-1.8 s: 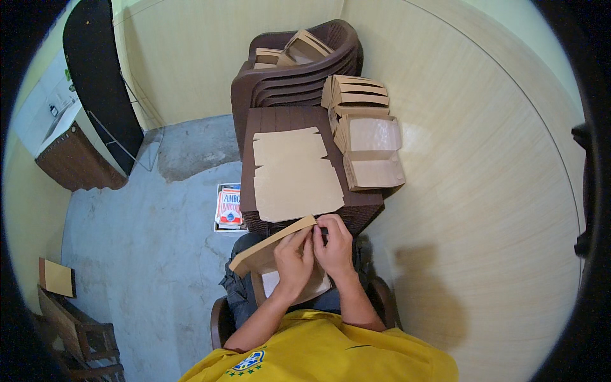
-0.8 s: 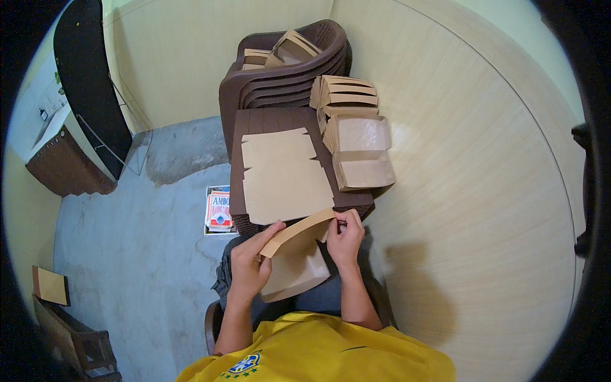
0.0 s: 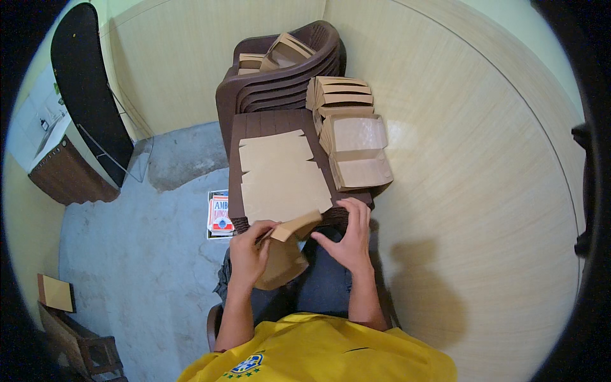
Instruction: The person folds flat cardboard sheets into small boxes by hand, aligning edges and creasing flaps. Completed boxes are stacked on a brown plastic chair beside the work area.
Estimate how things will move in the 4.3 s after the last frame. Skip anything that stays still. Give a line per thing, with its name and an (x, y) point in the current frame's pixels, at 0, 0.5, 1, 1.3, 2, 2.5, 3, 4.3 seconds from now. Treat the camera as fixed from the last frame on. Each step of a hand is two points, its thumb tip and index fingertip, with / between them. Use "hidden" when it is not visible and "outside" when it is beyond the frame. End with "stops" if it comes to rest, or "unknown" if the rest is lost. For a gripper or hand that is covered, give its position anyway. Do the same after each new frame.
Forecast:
brown cardboard clamshell box: (284, 252) (286, 263) (251, 213) (265, 209) (260, 216) (257, 213) (256, 219) (251, 233)
left hand: (269, 240)/(274, 223) (286, 234)/(287, 222) (296, 233)/(299, 223) (308, 240)/(308, 228) (297, 239)/(288, 227) (298, 234)/(295, 226) (299, 234)/(297, 225) (289, 229)/(288, 227)
right hand: (318, 230)/(336, 211) (311, 237)/(306, 231) (301, 242)/(308, 231) (305, 234)/(312, 222) (309, 230)/(308, 222) (306, 228)/(308, 219) (307, 227)/(307, 222) (297, 231)/(299, 218)

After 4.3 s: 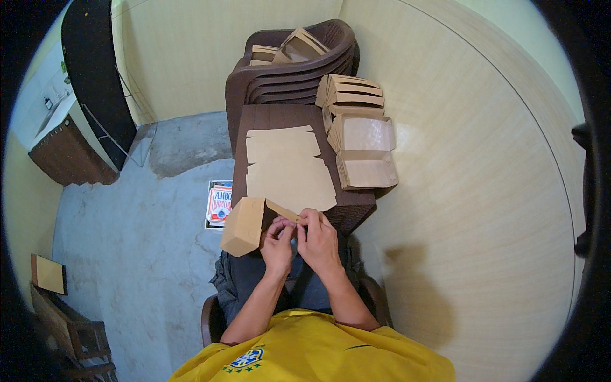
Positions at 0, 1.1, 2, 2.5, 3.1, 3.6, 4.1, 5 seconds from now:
brown cardboard clamshell box: (253, 225) (263, 211) (290, 217) (301, 219) (329, 229) (318, 222) (326, 205) (376, 133)
left hand: (291, 225)/(290, 222) (293, 243)/(290, 236) (249, 208)/(258, 198) (280, 230)/(275, 203) (316, 241)/(306, 224) (309, 232)/(305, 222) (336, 255)/(281, 208) (346, 145)/(342, 122)
right hand: (300, 226)/(303, 214) (348, 219)/(358, 188) (323, 269)/(333, 262) (324, 236)/(319, 219) (342, 224)/(336, 217) (336, 220)/(338, 230) (345, 212)/(334, 215) (372, 181)/(367, 168)

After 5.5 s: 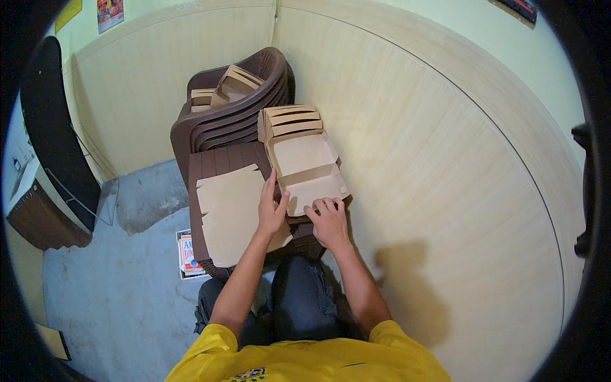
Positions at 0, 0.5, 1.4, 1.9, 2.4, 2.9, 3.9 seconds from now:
flat die-cut cardboard sheet: (236, 212) (236, 212) (236, 212) (224, 216) (225, 211) (221, 211) (200, 231)
left hand: (286, 192)/(275, 169) (293, 202)/(276, 182) (228, 262)/(216, 243) (223, 254)/(219, 240) (217, 248)/(220, 240) (228, 250)/(222, 245) (244, 226)/(238, 208)
right hand: (314, 218)/(308, 210) (304, 223)/(311, 216) (278, 246)/(279, 233) (275, 237)/(275, 227) (276, 237)/(264, 228) (267, 232)/(266, 229) (241, 222)/(247, 210)

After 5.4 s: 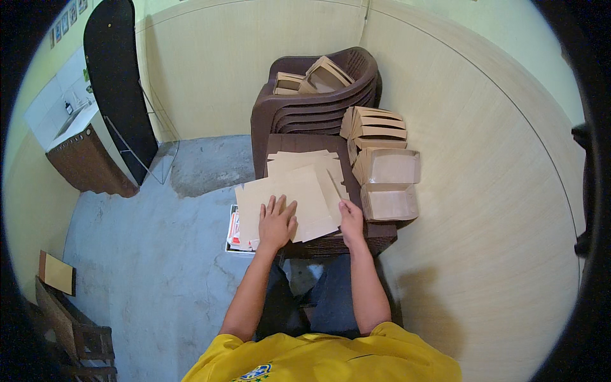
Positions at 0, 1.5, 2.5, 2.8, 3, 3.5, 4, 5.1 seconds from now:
flat die-cut cardboard sheet: (290, 203) (285, 200) (291, 200) (308, 187) (307, 186) (308, 187) (278, 196) (278, 203)
left hand: (294, 219)/(292, 201) (295, 195)/(297, 181) (259, 187)/(258, 183) (293, 206)/(291, 193) (304, 213)/(303, 194) (303, 209)/(302, 191) (270, 202)/(271, 195) (294, 198)/(293, 183)
right hand: (337, 205)/(337, 199) (280, 237)/(302, 207) (306, 237)/(310, 214) (338, 203)/(335, 199) (338, 200)/(337, 192) (326, 204)/(318, 200) (287, 233)/(295, 201) (289, 218)/(305, 190)

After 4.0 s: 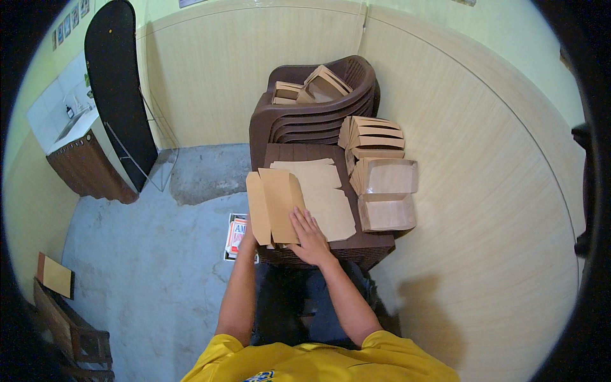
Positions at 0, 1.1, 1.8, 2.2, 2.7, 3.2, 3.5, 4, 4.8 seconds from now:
left hand: (268, 212)/(269, 205) (291, 208)/(291, 193) (290, 209)/(291, 193) (291, 208)/(291, 193) (290, 208)/(289, 193) (289, 207)/(288, 193) (288, 208)/(288, 194) (288, 208)/(288, 193) (292, 211)/(290, 195)
right hand: (284, 243)/(292, 211) (286, 228)/(303, 201) (285, 223)/(301, 202) (288, 239)/(304, 215) (288, 240)/(303, 215) (287, 239)/(301, 216) (289, 234)/(299, 217) (292, 231)/(300, 217) (287, 219)/(300, 201)

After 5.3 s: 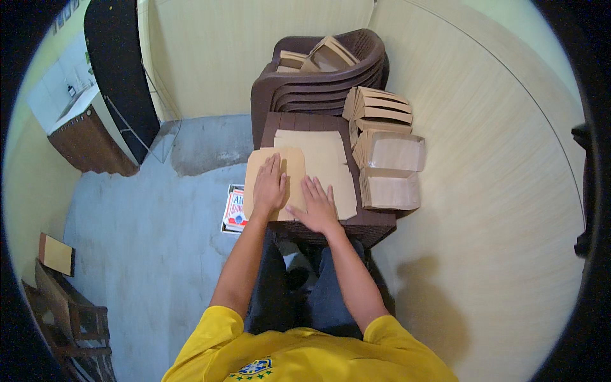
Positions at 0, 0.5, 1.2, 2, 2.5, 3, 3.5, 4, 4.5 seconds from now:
flat die-cut cardboard sheet: (275, 183) (271, 182) (304, 171) (299, 175) (299, 172) (298, 172) (298, 167) (283, 165) (272, 168)
left hand: (286, 176)/(281, 159) (263, 177)/(244, 169) (297, 188)/(289, 174) (301, 227)/(295, 207) (299, 220)/(296, 209) (293, 220)/(293, 209) (288, 213)/(294, 205) (290, 207)/(297, 200) (297, 201)/(297, 194)
right hand: (286, 204)/(304, 177) (286, 206)/(303, 181) (326, 187)/(329, 182) (312, 225)/(313, 211) (313, 220)/(313, 209) (311, 222)/(312, 207) (313, 210)/(315, 206) (309, 197)/(322, 174) (302, 195)/(328, 172)

